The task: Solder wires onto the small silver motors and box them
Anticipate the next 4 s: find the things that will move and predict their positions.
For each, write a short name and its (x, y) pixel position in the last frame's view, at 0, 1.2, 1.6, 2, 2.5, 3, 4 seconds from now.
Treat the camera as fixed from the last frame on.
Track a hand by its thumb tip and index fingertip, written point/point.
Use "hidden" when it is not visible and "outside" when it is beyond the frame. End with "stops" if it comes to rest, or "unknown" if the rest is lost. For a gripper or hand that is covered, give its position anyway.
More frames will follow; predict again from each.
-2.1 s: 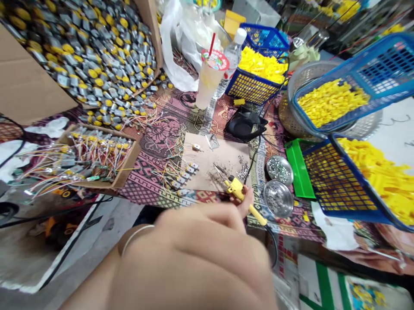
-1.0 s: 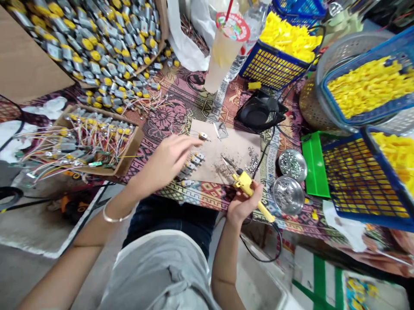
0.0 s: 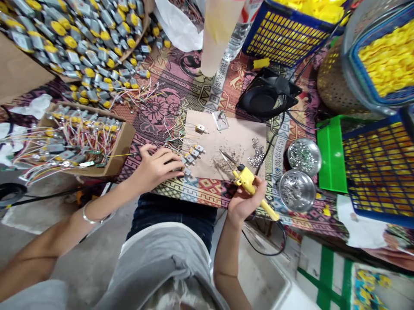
yellow soldering gun: (247, 181) (281, 199) (280, 199) (295, 195) (291, 194) stops
bunch of wired silver motors: (191, 155) (194, 137) stops
right hand: (267, 182)/(254, 179) (303, 210)/(289, 206) (303, 212)/(286, 208) (323, 210)/(300, 202) (315, 207)/(298, 201) (314, 204)/(300, 198) (314, 204)/(301, 197)

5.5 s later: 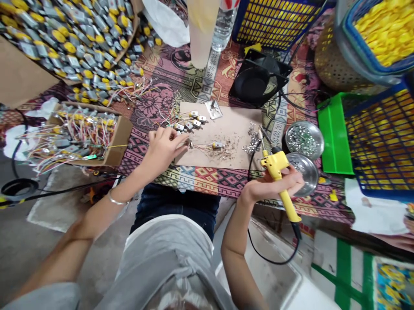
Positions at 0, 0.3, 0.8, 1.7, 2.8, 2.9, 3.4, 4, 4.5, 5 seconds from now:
yellow soldering gun: (276, 167) (275, 166) (273, 167) (260, 189) (247, 191) (247, 191) (247, 192) (245, 190) (245, 191) (239, 189)
left hand: (184, 145)/(187, 137) (193, 147)/(195, 141) (203, 141)/(201, 142) (203, 151)/(209, 156) (212, 153)/(217, 156) (212, 154)/(216, 156) (215, 157)/(216, 158) stops
right hand: (303, 176)/(286, 177) (300, 173)/(285, 174) (297, 172)/(286, 171) (282, 194)/(269, 196) (262, 198)/(256, 194) (261, 198)/(255, 195) (260, 198)/(255, 196) (259, 197)/(253, 195) (258, 196)/(253, 196) (246, 195)/(247, 197)

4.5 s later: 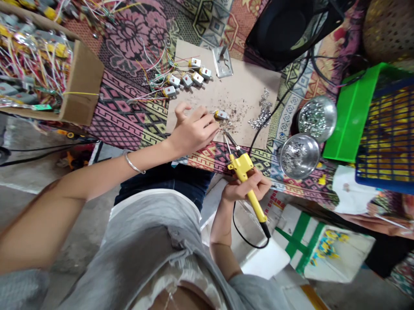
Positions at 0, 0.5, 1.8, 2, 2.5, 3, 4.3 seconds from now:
yellow soldering gun: (243, 169) (239, 167) (248, 169) (249, 168) (251, 169) (268, 170) (260, 172)
left hand: (214, 128)/(216, 131) (214, 129)/(217, 133) (215, 126)/(216, 132) (215, 127)/(216, 131) (216, 128)/(217, 129) (207, 131)/(208, 132) (221, 126)/(220, 128)
right hand: (258, 176)/(251, 175) (247, 174)/(246, 176) (265, 180)/(262, 170) (269, 177)/(259, 170) (271, 178)/(260, 172) (293, 181)/(280, 171) (282, 181)/(270, 174)

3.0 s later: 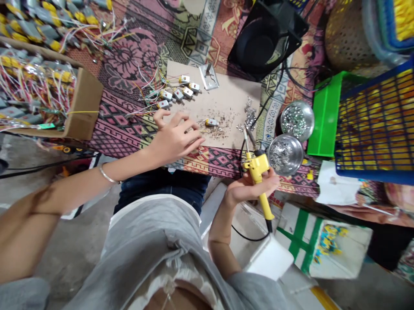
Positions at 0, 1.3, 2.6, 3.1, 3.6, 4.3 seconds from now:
yellow soldering gun: (257, 170) (251, 172) (239, 172) (237, 172) (234, 172) (229, 171)
left hand: (200, 138)/(201, 139) (213, 132)/(212, 134) (201, 134)/(205, 135) (202, 133)/(207, 132) (203, 134)/(207, 134) (201, 134)/(206, 137)
right hand: (280, 178)/(268, 169) (270, 178)/(260, 173) (252, 175)/(246, 174) (251, 176)/(246, 175) (245, 176)/(242, 175) (235, 174)/(235, 174)

